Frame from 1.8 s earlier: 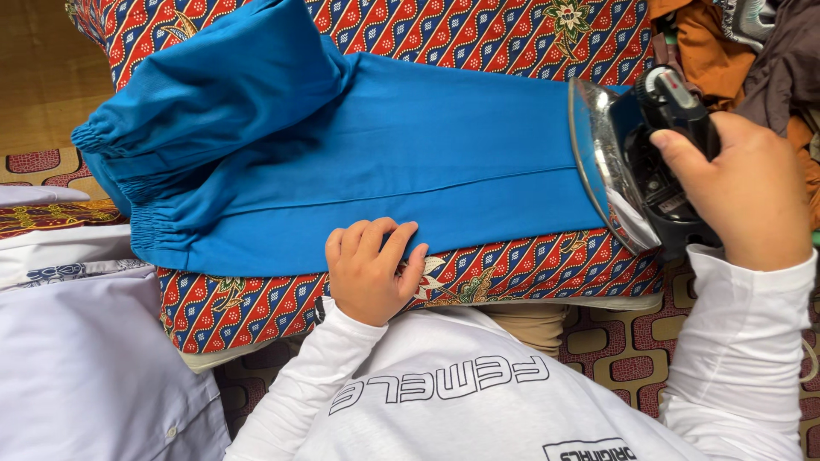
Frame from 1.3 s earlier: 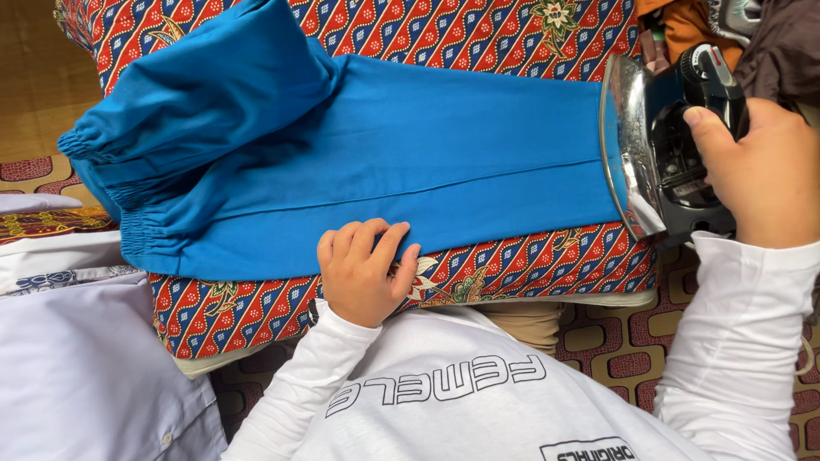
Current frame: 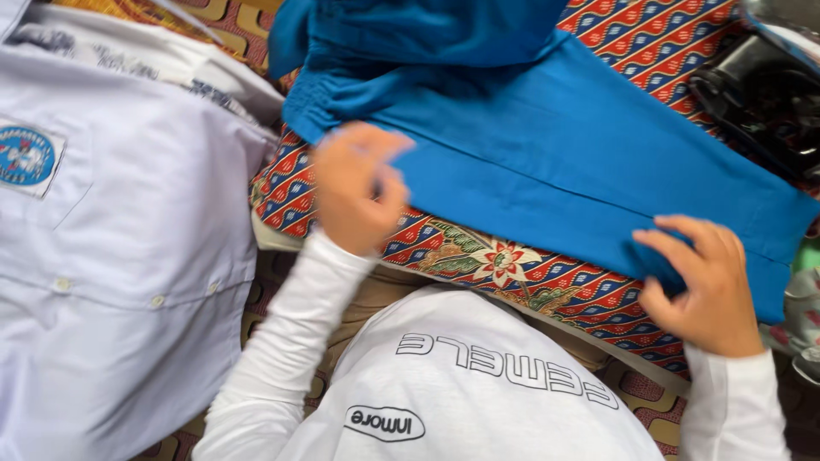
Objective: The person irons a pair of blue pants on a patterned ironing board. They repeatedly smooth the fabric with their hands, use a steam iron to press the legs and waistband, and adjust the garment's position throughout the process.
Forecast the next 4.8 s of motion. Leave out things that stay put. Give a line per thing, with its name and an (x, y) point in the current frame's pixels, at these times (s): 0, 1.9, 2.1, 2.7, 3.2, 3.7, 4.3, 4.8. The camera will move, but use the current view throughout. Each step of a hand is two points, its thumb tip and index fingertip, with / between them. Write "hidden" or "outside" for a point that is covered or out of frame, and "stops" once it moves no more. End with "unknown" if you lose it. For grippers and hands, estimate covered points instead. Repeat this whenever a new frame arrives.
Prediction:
blue pants: (512, 147) (493, 151) (504, 155) (501, 142) (530, 133) (535, 170) (536, 162) (534, 154)
left hand: (395, 172)/(399, 143) outside outside outside outside (642, 175)/(689, 125) (609, 69)/(602, 52) (576, 73)/(600, 29)
right hand: (660, 276)/(654, 238) (757, 188)/(790, 180) (778, 239)/(813, 230) outside outside (650, 220)/(691, 173) (731, 225)/(784, 199) outside

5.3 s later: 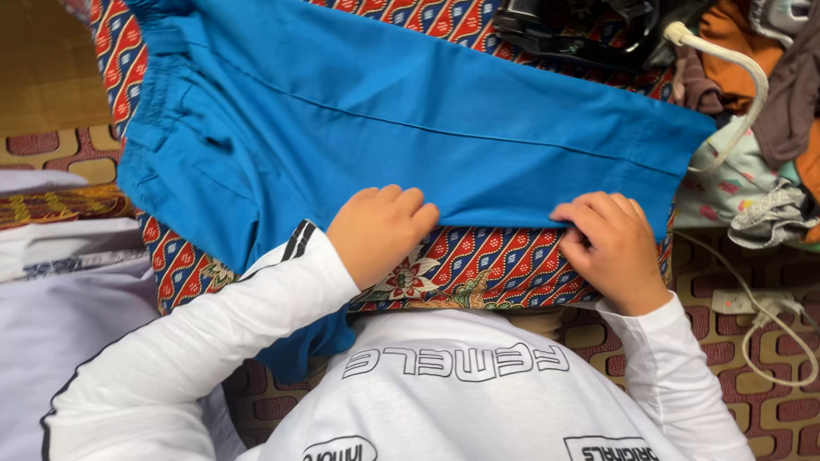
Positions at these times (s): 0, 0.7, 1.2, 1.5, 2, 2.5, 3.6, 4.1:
blue pants: (372, 141) (375, 155) (371, 153) (369, 160) (373, 162) (362, 167) (350, 196) (352, 171)
black and chrome steam iron: (583, 31) (583, 31) (583, 31) (583, 31) outside (497, 123) (382, 105) (461, 199)
left hand: (414, 236)/(423, 221) (199, 158)/(152, 152) (180, 162)/(121, 96) (269, 156)/(246, 72) (315, 127)/(274, 43) (199, 61)/(188, 62) (216, 95)/(166, 111) (212, 151)/(165, 154)
right hand: (571, 231)/(556, 214) (416, 235)/(405, 177) (417, 238)/(407, 175) (501, 161)/(488, 116) (594, 48)/(610, 24) (512, 115)/(540, 94) (382, 93)/(418, 79) (488, 215)/(520, 200)

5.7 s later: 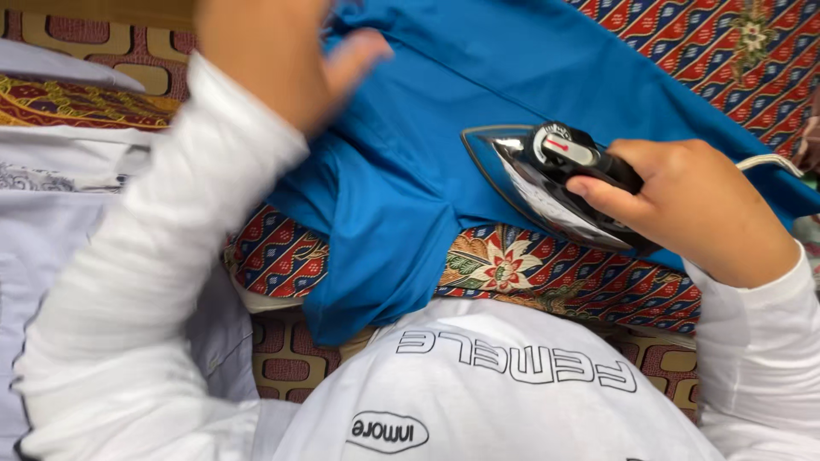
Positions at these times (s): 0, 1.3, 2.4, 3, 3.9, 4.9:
blue pants: (429, 128) (425, 94) (435, 101) (415, 102) (447, 102) (405, 97)
black and chrome steam iron: (560, 183) (634, 156) (549, 191) (685, 166) (670, 181) outside
right hand: (575, 185)/(607, 186) (660, 158)/(681, 151) (559, 210)/(591, 198) (703, 154)/(736, 174) (685, 166)/(720, 185) outside

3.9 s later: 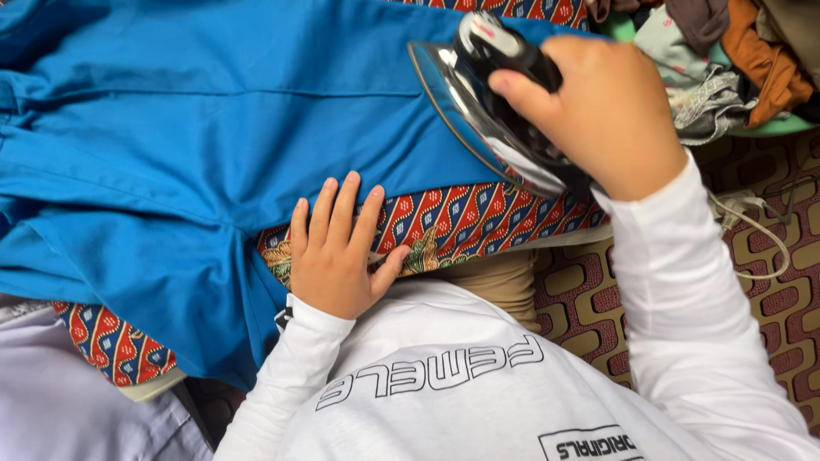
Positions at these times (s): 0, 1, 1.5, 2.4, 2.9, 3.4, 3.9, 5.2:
blue pants: (243, 141) (224, 144) (198, 165) (212, 161) (216, 159) (200, 160) (207, 156) (261, 136)
black and chrome steam iron: (500, 109) (700, 29) (579, 44) (402, 135) (400, 123) (339, 72) (333, 74) (640, 92)
left hand: (401, 247)/(377, 190) (581, 148)/(577, 148) (432, 220)/(423, 184) (350, 232)/(341, 223) (342, 242)/(331, 227) (344, 239)/(331, 222) (345, 237)/(333, 219) (429, 219)/(417, 186)
right hand: (501, 89)/(549, 89) (740, 23)/outside (619, 80)/(655, 49) (408, 146)/(435, 115) (397, 113)/(439, 96) (323, 48)/(363, 28) (310, 59)/(357, 40) (669, 46)/(679, 90)

